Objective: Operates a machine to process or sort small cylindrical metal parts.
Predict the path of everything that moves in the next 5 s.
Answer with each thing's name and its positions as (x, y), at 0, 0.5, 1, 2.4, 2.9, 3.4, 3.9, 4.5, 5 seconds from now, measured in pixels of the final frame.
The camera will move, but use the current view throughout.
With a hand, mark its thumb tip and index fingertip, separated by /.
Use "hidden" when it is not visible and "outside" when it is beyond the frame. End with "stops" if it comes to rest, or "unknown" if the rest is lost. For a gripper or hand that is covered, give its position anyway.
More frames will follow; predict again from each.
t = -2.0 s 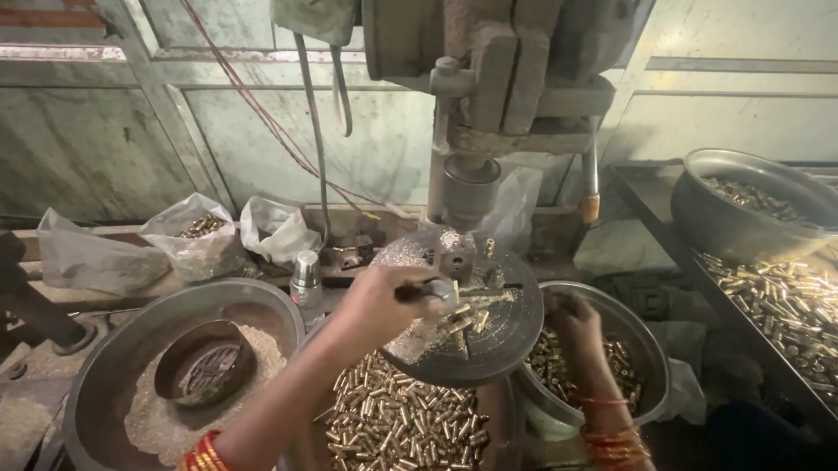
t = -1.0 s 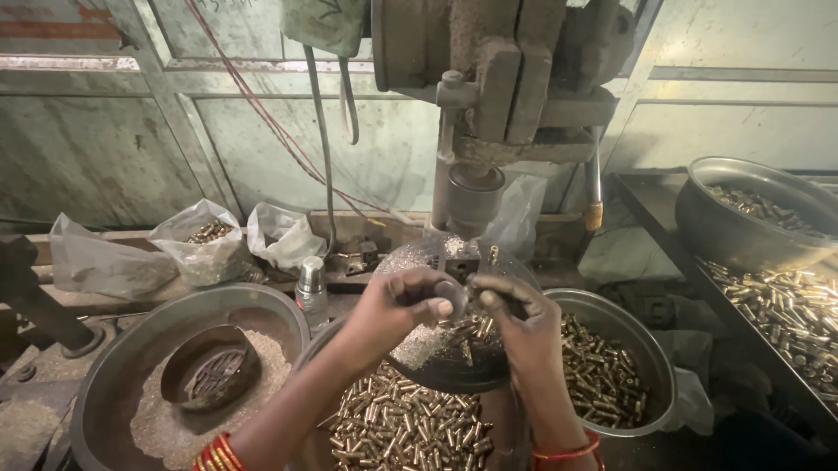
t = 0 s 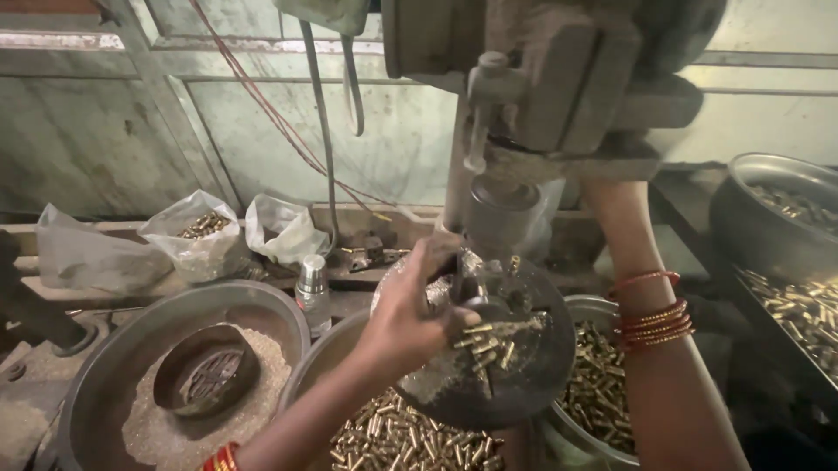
round steel holder disc: (479, 311) (479, 291) (475, 295) (454, 316) (476, 293) (473, 298) (469, 289) (479, 318) (427, 310)
drill press lever with orange tip: (621, 182) (623, 173) (618, 190) (618, 190) (618, 190) (616, 181) (613, 171) (634, 210) (634, 210)
small brass pin: hidden hidden hidden (478, 309) (471, 277) hidden hidden hidden hidden
left hand: (476, 315)/(454, 246) (460, 294)/(469, 262) (470, 305)/(487, 275) (455, 321)/(458, 312) (463, 297)/(462, 265) (467, 308)/(452, 235) (446, 293)/(450, 258) (485, 332)/(492, 299) (431, 318)/(433, 289)
right hand: (572, 145)/(576, 130) (573, 185)/(569, 174) (537, 333)/(527, 333) (484, 307)/(481, 296) (526, 297)/(523, 281) (567, 141)/(566, 127) (565, 183)/(559, 171) (550, 329)/(537, 334) (568, 291)/(563, 282)

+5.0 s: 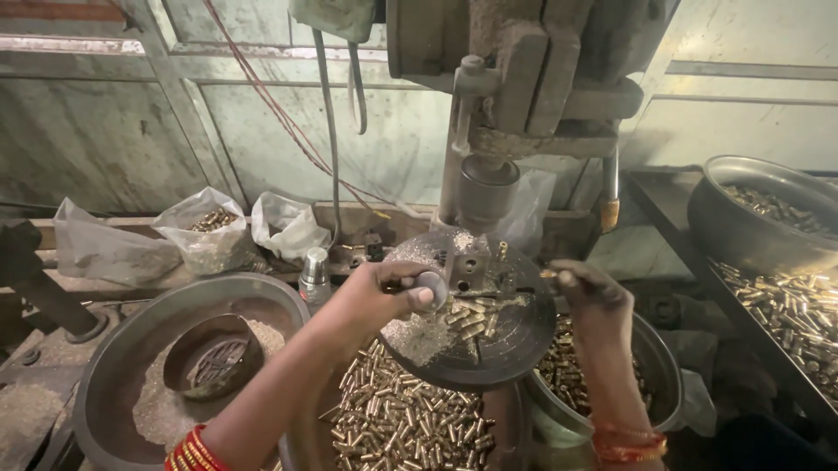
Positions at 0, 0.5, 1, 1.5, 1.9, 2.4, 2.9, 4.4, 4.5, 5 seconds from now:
round steel holder disc: (429, 289) (446, 292) (464, 285) (472, 291) (477, 300) (472, 282) (466, 287) (468, 282) (466, 281) (470, 292)
small brass pin: (549, 273) (472, 289) (467, 270) (471, 275) (477, 284) hidden hidden hidden hidden hidden
left hand: (433, 296)/(434, 271) (441, 294)/(447, 286) (457, 294)/(463, 271) (453, 294)/(442, 228) (454, 298)/(448, 247) (477, 294)/(483, 268) (477, 302)/(483, 285) (459, 289)/(464, 261) (453, 286)/(443, 240) (470, 297)/(453, 232)
right hand: (559, 275)/(555, 267) (493, 299)/(487, 280) (508, 299)/(500, 279) (564, 181)/(577, 154) (567, 141)/(572, 123) (557, 298)/(538, 285) (530, 341)/(521, 329) (511, 296)/(503, 281) (517, 291)/(520, 271) (562, 140)/(566, 124)

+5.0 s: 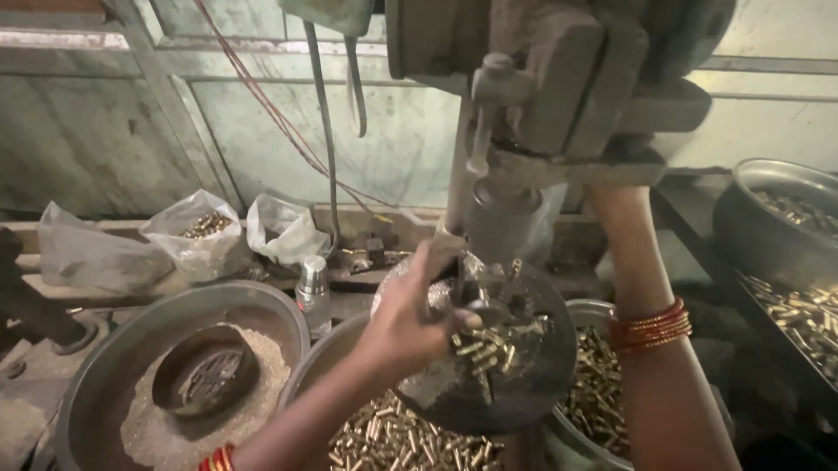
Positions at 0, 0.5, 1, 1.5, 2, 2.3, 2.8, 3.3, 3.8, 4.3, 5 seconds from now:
round steel holder disc: (482, 314) (479, 297) (473, 301) (432, 309) (449, 305) (454, 298) (464, 295) (475, 311) (459, 293) (444, 307) (444, 306)
drill press lever with orange tip: (628, 191) (624, 180) (608, 198) stops
small brass pin: hidden hidden hidden (559, 291) (474, 305) (465, 281) (463, 280) (473, 293) hidden hidden hidden
left hand: (482, 320)/(463, 248) (461, 296)/(457, 262) (477, 311)/(486, 286) (435, 320)/(440, 293) (445, 310)/(462, 291) (450, 310)/(455, 281) (458, 304)/(434, 231) (441, 309)/(449, 245) (464, 302)/(471, 276) (452, 321)/(459, 298) (442, 311)/(450, 302)
right hand: (579, 145)/(584, 129) (569, 195)/(569, 180) (552, 369)/(550, 360) (569, 301)/(571, 288) (485, 306)/(483, 292) (507, 298)/(507, 279) (573, 231)/(611, 197) (559, 135)/(569, 109) (545, 291)/(534, 290) (536, 356)/(539, 339) (488, 315)/(490, 297)

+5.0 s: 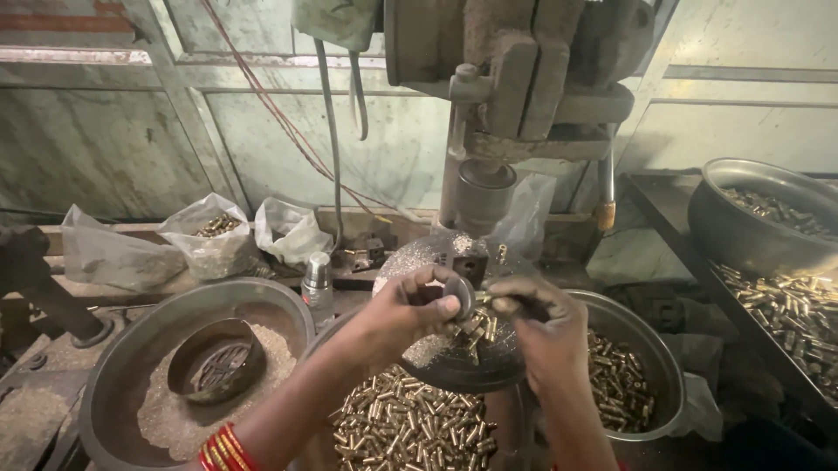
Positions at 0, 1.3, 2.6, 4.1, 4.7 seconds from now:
round steel holder disc: (457, 296) (469, 285) (472, 285) (453, 294) (468, 290)
small brass pin: (482, 298) (467, 271) hidden hidden hidden
left hand: (456, 300)/(463, 292) (459, 293)/(440, 231) (476, 298)/(484, 271) (453, 302)/(455, 284) (459, 295)/(454, 272)
right hand: (499, 305)/(500, 288) (573, 266)/(587, 248) (544, 337)/(543, 332) (501, 293)/(499, 274) (509, 298)/(501, 287)

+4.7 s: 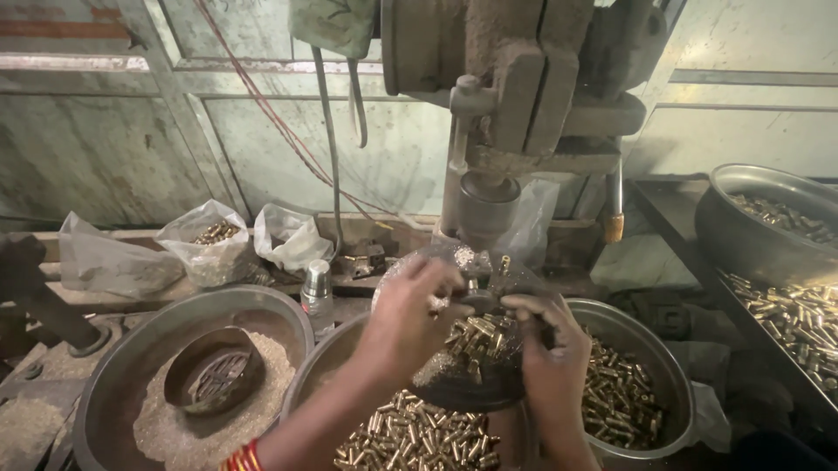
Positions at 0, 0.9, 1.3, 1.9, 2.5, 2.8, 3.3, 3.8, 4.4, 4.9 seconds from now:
round steel holder disc: (474, 304) (479, 300) (481, 293) (457, 315) (466, 316) (463, 304) (478, 296) (486, 304) (481, 293) (488, 302)
small brass pin: hidden hidden hidden hidden (490, 311) (474, 285) (478, 279) hidden hidden hidden
left hand: (465, 309)/(460, 285) (468, 304)/(442, 262) (482, 308)/(491, 279) (458, 327)/(466, 297) (462, 321)/(464, 308) (464, 315)/(462, 298) (471, 300)/(453, 253) (481, 313)/(468, 246) (467, 302)/(480, 276) (497, 312)/(502, 285)
right hand: (517, 311)/(508, 300) (578, 157)/(574, 140) (548, 311)/(537, 316) (556, 327)/(552, 320) (503, 315)/(501, 300) (507, 302)/(502, 284) (528, 299)/(524, 282) (575, 159)/(575, 147) (563, 248)/(559, 236) (543, 311)/(535, 309)

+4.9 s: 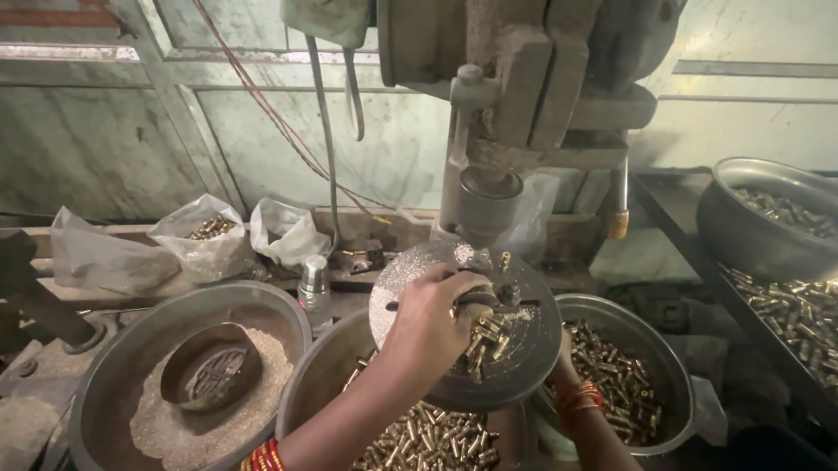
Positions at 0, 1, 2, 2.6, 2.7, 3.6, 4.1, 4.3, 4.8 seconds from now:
round steel holder disc: (474, 298) (458, 318) (461, 295) (467, 305) (468, 302) (421, 323) (404, 326) (398, 332) (384, 334)
small brass pin: hidden (490, 307) (460, 279) (465, 288) hidden hidden hidden hidden hidden
bunch of drilled brass pins: (487, 340) (487, 340) (487, 340) (487, 340) (487, 340) (449, 345) (422, 349) (423, 346) (401, 348)
left hand: (483, 308)/(487, 281) (454, 328)/(462, 309) (454, 299)/(432, 235) (460, 311)/(439, 250) (460, 306)/(434, 255) (419, 326)/(422, 313) (407, 328)/(406, 306) (403, 335)/(401, 314) (386, 335)/(386, 314)
right hand: (535, 306)/(527, 303) (510, 312)/(508, 299) (549, 262)/(579, 229) (557, 145)/(560, 135) (557, 146)/(560, 139) (473, 306)/(468, 293) (444, 322)/(433, 301) (451, 322)/(438, 298) (430, 331)/(415, 305)

